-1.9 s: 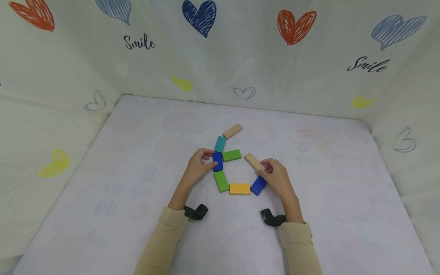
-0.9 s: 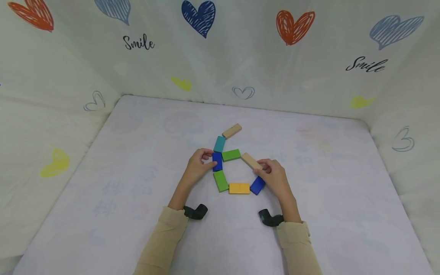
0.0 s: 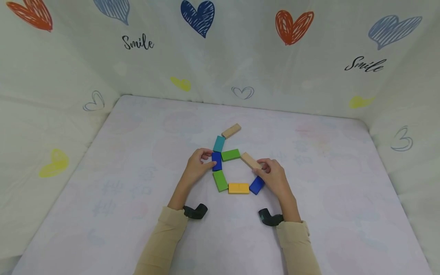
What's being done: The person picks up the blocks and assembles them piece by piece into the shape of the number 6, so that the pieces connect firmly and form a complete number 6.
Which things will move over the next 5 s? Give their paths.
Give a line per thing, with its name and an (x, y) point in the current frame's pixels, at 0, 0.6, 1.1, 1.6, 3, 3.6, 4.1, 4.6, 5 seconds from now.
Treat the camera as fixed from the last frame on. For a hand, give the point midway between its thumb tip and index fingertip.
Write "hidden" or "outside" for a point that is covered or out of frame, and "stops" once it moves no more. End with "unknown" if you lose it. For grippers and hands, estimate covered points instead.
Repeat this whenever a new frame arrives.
right hand: (255, 167) (261, 172) (258, 185) (257, 185) (257, 184) (256, 186) (255, 186) (257, 179) (262, 167)

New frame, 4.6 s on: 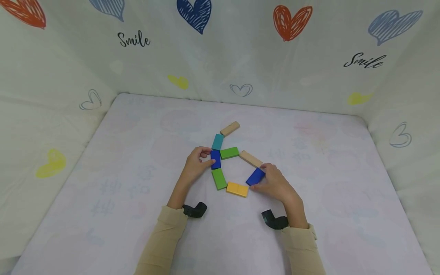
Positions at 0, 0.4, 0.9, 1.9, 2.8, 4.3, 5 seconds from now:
right hand: (255, 177) (261, 164) (259, 164) (258, 162) (255, 179) (247, 182) (237, 193)

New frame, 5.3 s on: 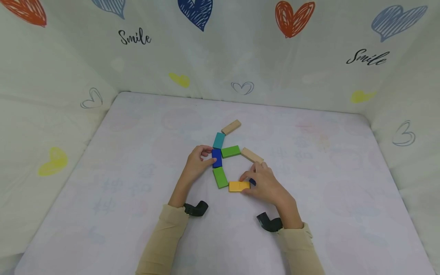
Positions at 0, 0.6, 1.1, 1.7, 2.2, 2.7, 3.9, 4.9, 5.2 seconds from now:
left hand: (212, 154) (211, 154) (212, 154) (211, 154) (210, 156) (212, 173) (215, 179) (208, 165) (211, 156)
right hand: (240, 190) (240, 188) (241, 188) (254, 172) (263, 170) unknown

